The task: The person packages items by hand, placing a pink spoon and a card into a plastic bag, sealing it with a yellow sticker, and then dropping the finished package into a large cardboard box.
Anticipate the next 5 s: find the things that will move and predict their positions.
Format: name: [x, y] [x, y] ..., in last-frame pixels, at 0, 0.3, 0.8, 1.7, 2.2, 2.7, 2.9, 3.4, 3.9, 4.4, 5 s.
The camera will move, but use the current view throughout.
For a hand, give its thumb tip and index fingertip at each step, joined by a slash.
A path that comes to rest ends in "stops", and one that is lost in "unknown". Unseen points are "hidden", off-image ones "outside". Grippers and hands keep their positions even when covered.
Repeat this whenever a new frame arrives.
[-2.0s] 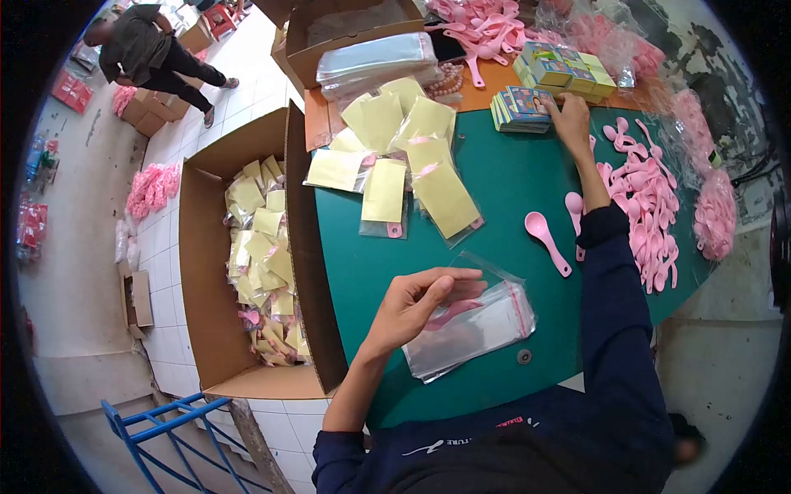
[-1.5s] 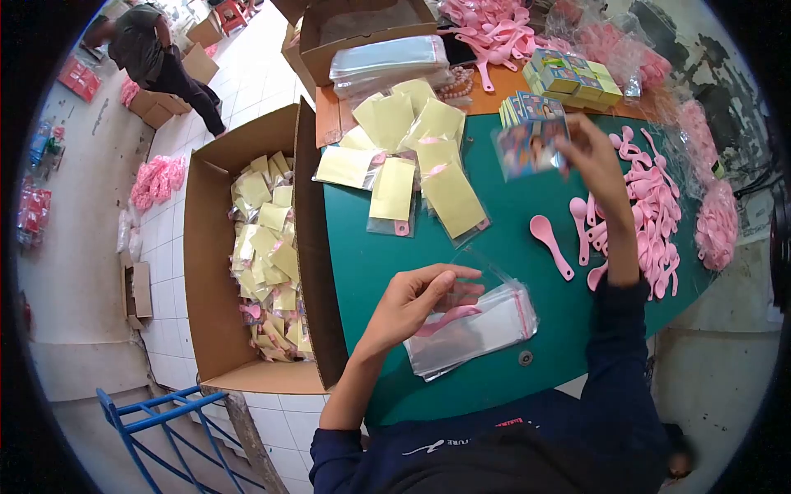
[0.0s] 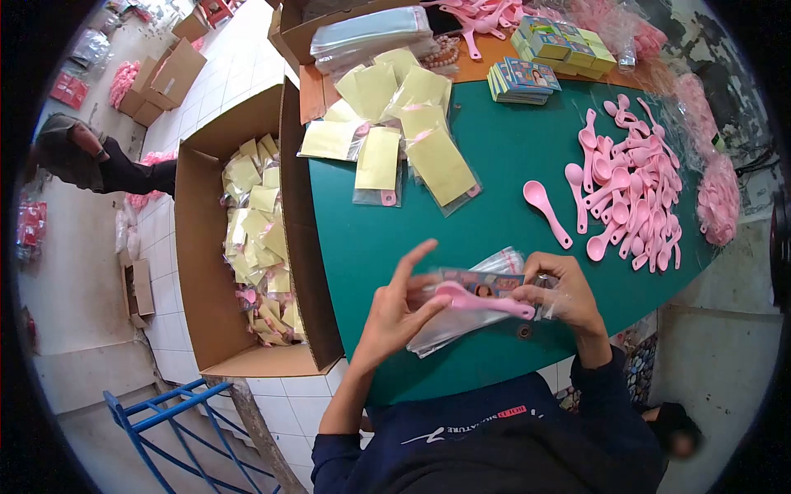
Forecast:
clear plastic bag: [492, 294] [458, 287] [456, 287] [457, 291] [460, 295] [456, 288] [455, 290] [454, 286] [382, 161] stops
pink plastic spoon: [484, 303] [482, 304] [478, 306] [475, 310] [479, 319] [481, 324] [480, 326] [479, 321] [405, 192] stops
picture card with yellow back: [482, 287] [454, 272] [453, 273] [454, 273] [454, 281] [456, 286] [455, 287] [453, 282] [382, 158] stops
pink plastic spoon: [546, 212] [546, 212] [546, 212] [546, 212] [546, 212] [546, 212] [546, 212] [546, 212] [546, 214] [558, 241] [547, 249]
left hand: [448, 297]/[427, 241] [447, 315]/[422, 271] [436, 351]/[426, 309] [449, 336]/[462, 325] [441, 349]/[446, 330] [451, 339]/[444, 335] [448, 331]/[435, 318] [445, 326]/[437, 295] [484, 283]/[482, 258] [482, 269]/[475, 261] [475, 277]/[477, 274]
right hand: [513, 295]/[525, 287] [485, 344]/[473, 306] [470, 367]/[468, 351] [618, 177]/[614, 165] [487, 335]/[489, 324] [488, 325]/[489, 322] [486, 319]/[493, 313] [484, 314]/[481, 285] [559, 245]/[565, 227] [591, 247]/[588, 236] [587, 237]/[587, 227]

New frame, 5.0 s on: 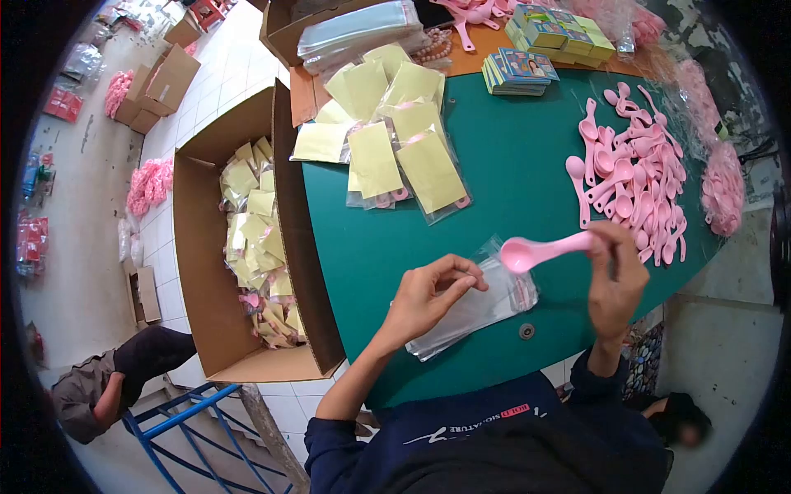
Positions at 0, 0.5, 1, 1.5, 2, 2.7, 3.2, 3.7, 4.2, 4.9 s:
clear plastic bag: [476, 290] [472, 296] [465, 297] [475, 291] [465, 251] [452, 246] [465, 279] [461, 278] [483, 287] [490, 280]
pink plastic spoon: [548, 251] [537, 258] [531, 247] [500, 271] [459, 266] [437, 260] [455, 289] [447, 288] [474, 300] [488, 288]
picture card with yellow back: [526, 67] [526, 67] [526, 67] [526, 67] [526, 67] [516, 91] [518, 231] [489, 240] [483, 280] [478, 277]
picture card with yellow back: hidden hidden hidden hidden hidden [522, 105] [528, 211] [534, 187] [524, 203] [524, 203]
left hand: [474, 280]/[475, 276] [468, 289]/[463, 273] [472, 286]/[475, 256] [483, 264]/[493, 245] [448, 243]/[476, 238] [429, 226]/[458, 219] [460, 256]/[482, 262] [449, 258]/[453, 278] [478, 284]/[478, 232] [458, 301]/[445, 237]
right hand: [588, 238]/[589, 227] [577, 237]/[582, 228] [566, 229]/[578, 222] [526, 245]/[543, 223] [567, 110]/[510, 137] [545, 75]/[536, 70] [546, 194]/[540, 180] [558, 158]/[555, 148] [497, 275]/[504, 257] [512, 274]/[515, 261]

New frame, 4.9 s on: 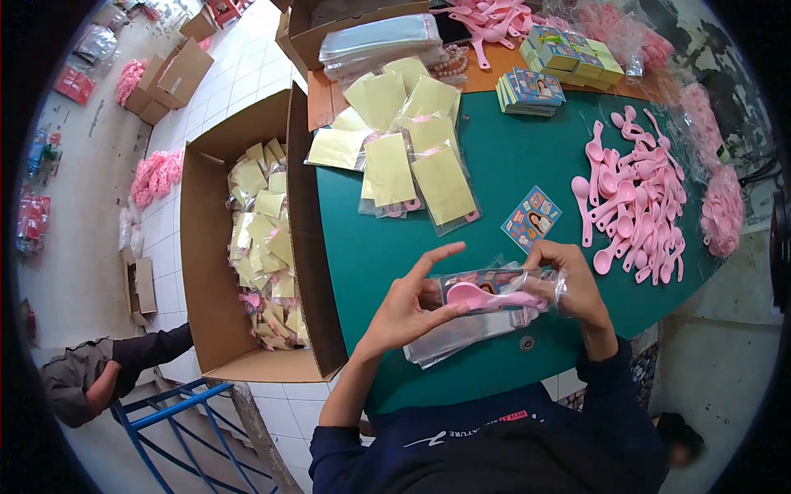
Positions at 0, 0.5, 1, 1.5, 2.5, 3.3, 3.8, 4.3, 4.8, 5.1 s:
clear plastic bag: [497, 291] [506, 302] [489, 263] [458, 284] [457, 288] [462, 292] [462, 287] [458, 289] [444, 140] [444, 140]
pink plastic spoon: [494, 299] [492, 306] [489, 262] [475, 304] [473, 307] [481, 319] [482, 319] [478, 322] [465, 171] [465, 171]
picture card with yellow back: [484, 289] [489, 302] [484, 258] [454, 268] [452, 268] [461, 280] [460, 279] [457, 283] [443, 136] [443, 136]
left hand: [465, 311]/[455, 248] [464, 313]/[461, 256] [424, 279]/[392, 239] [446, 342]/[426, 297] [443, 334]/[452, 320] [447, 340]/[443, 330] [445, 329]/[438, 321] [442, 328]/[431, 293] [475, 288]/[467, 273] [484, 287]/[472, 273]
right hand: [518, 287]/[521, 275] [528, 303]/[520, 288] [524, 292]/[522, 268] [470, 356]/[469, 339] [622, 184]/[622, 169] [493, 329]/[495, 318] [490, 310]/[496, 306] [488, 315]/[480, 290] [551, 209]/[554, 181] [582, 221]/[591, 205]

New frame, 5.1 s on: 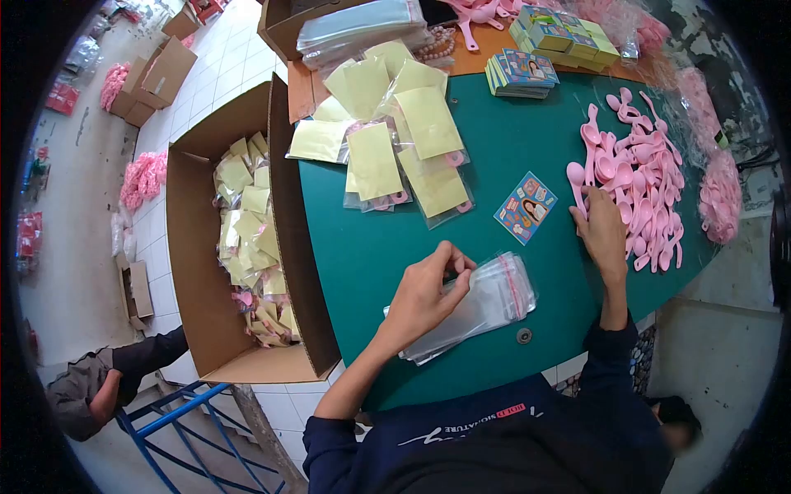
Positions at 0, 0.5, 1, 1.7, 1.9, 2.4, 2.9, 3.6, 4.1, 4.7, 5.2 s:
picture card with yellow back: [525, 207] [525, 207] [525, 207] [525, 207] [525, 207] [525, 211] [530, 214] [498, 280] [478, 289] [461, 282] [458, 251]
clear plastic bag: [470, 303] [468, 304] [463, 302] [463, 297] [468, 296] [462, 295] [447, 282] [478, 292] [490, 291] [487, 285] [477, 264]
pink plastic spoon: [578, 190] [549, 246] [538, 249] [519, 252] [504, 266] [453, 317] [435, 309] [463, 312] [484, 304] [475, 297] [470, 266]
left hand: [477, 281]/[464, 267] [473, 277]/[458, 258] [468, 272]/[453, 265] [468, 267]/[466, 242] [474, 272]/[477, 245] [448, 273]/[481, 277] [444, 257]/[465, 265] [475, 277]/[479, 242] [460, 311]/[438, 226] [436, 290]/[423, 234] [424, 296]/[395, 248]
right hand: [579, 208]/[588, 192] [580, 229]/[572, 210] [580, 226]/[574, 215] [564, 228]/[558, 212] [538, 239]/[535, 228] [531, 219]/[521, 185] [539, 228]/[540, 196] [520, 275]/[523, 257] [510, 280]/[524, 272] [513, 289]/[508, 273] [513, 299]/[505, 271]

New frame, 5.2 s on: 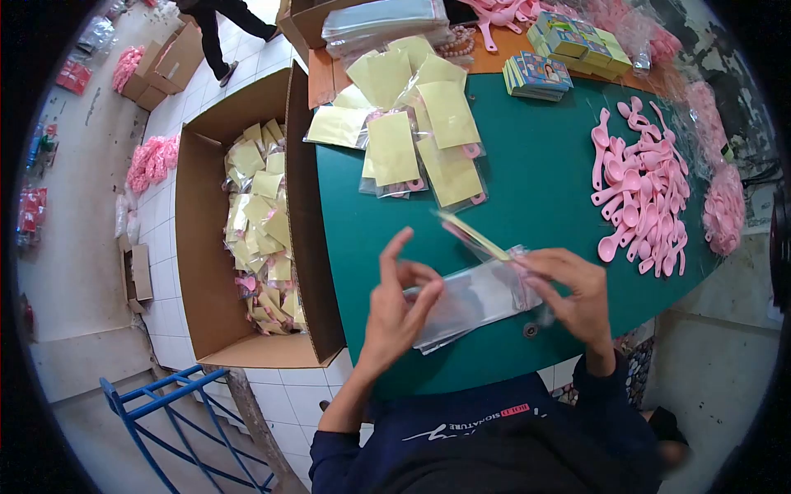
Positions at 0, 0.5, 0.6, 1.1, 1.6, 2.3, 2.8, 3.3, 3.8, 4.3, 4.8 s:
picture card with yellow back: [475, 236] [451, 267] [450, 268] [450, 271] [447, 277] [452, 290] [451, 288] [446, 242] [393, 112] stops
clear plastic bag: [492, 251] [452, 282] [452, 284] [452, 284] [452, 298] [453, 295] [451, 292] [447, 248] [394, 116] stops
pink plastic spoon: [484, 252] [472, 306] [472, 307] [472, 309] [469, 316] [477, 329] [476, 328] [476, 293] [412, 146] stops
pink plastic spoon: hidden hidden hidden hidden hidden hidden hidden hidden [595, 135] [603, 203] [534, 262]
pink plastic spoon: hidden hidden hidden hidden hidden hidden hidden hidden [581, 182] [535, 221] [535, 221]
left hand: [436, 281]/[411, 232] [436, 347]/[425, 303] [430, 352]/[424, 311] [440, 345]/[432, 310] [439, 344]/[454, 330] [445, 352]/[440, 343] [440, 336]/[432, 327] [429, 306]/[423, 262] [482, 285]/[478, 257] [471, 277]/[470, 269] [463, 283]/[457, 269]
right hand: [525, 286]/[519, 258] [464, 364]/[461, 344] [462, 367]/[461, 349] [456, 368]/[457, 357] [628, 217]/[633, 188] [485, 342]/[488, 330] [486, 316]/[489, 311] [489, 289]/[486, 254] [582, 147]/[586, 141] [598, 197]/[599, 160] [555, 249]/[562, 230]

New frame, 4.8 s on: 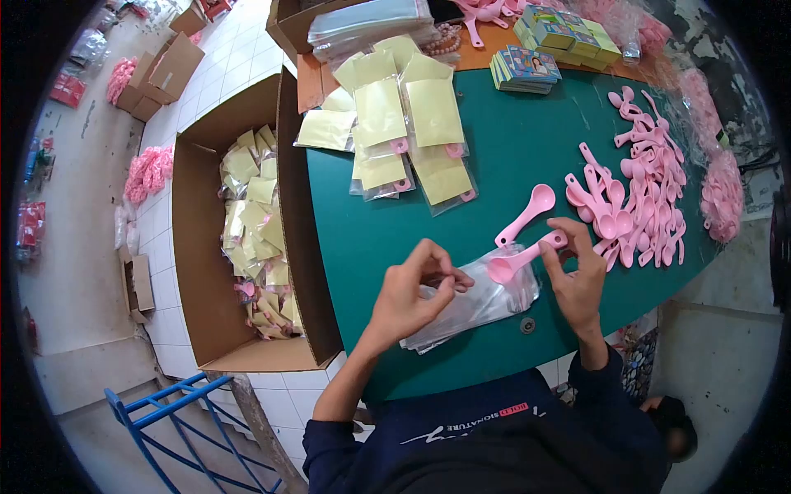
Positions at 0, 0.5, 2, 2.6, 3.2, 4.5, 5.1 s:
clear plastic bag: [470, 296] [463, 291] [454, 251] [451, 258] [466, 290] [493, 305] [480, 287]
pink plastic spoon: [526, 256] [523, 257] [449, 280] [445, 285] [449, 302] [468, 319] [468, 283]
picture card with yellow back: [531, 65] [531, 65] [535, 63] [512, 206] [497, 288] [488, 300] [460, 274]
left hand: [455, 280]/[448, 266] [462, 281]/[452, 245] [435, 232]/[462, 236] [444, 239]/[465, 244] [461, 271]/[466, 267] [468, 314]/[462, 243] [428, 308]/[393, 256]
right hand: [548, 241]/[553, 223] [566, 232]/[578, 217] [552, 56]/[559, 60] [547, 181]/[555, 172] [533, 262]/[535, 249] [504, 290]/[501, 279] [502, 289]/[501, 276]

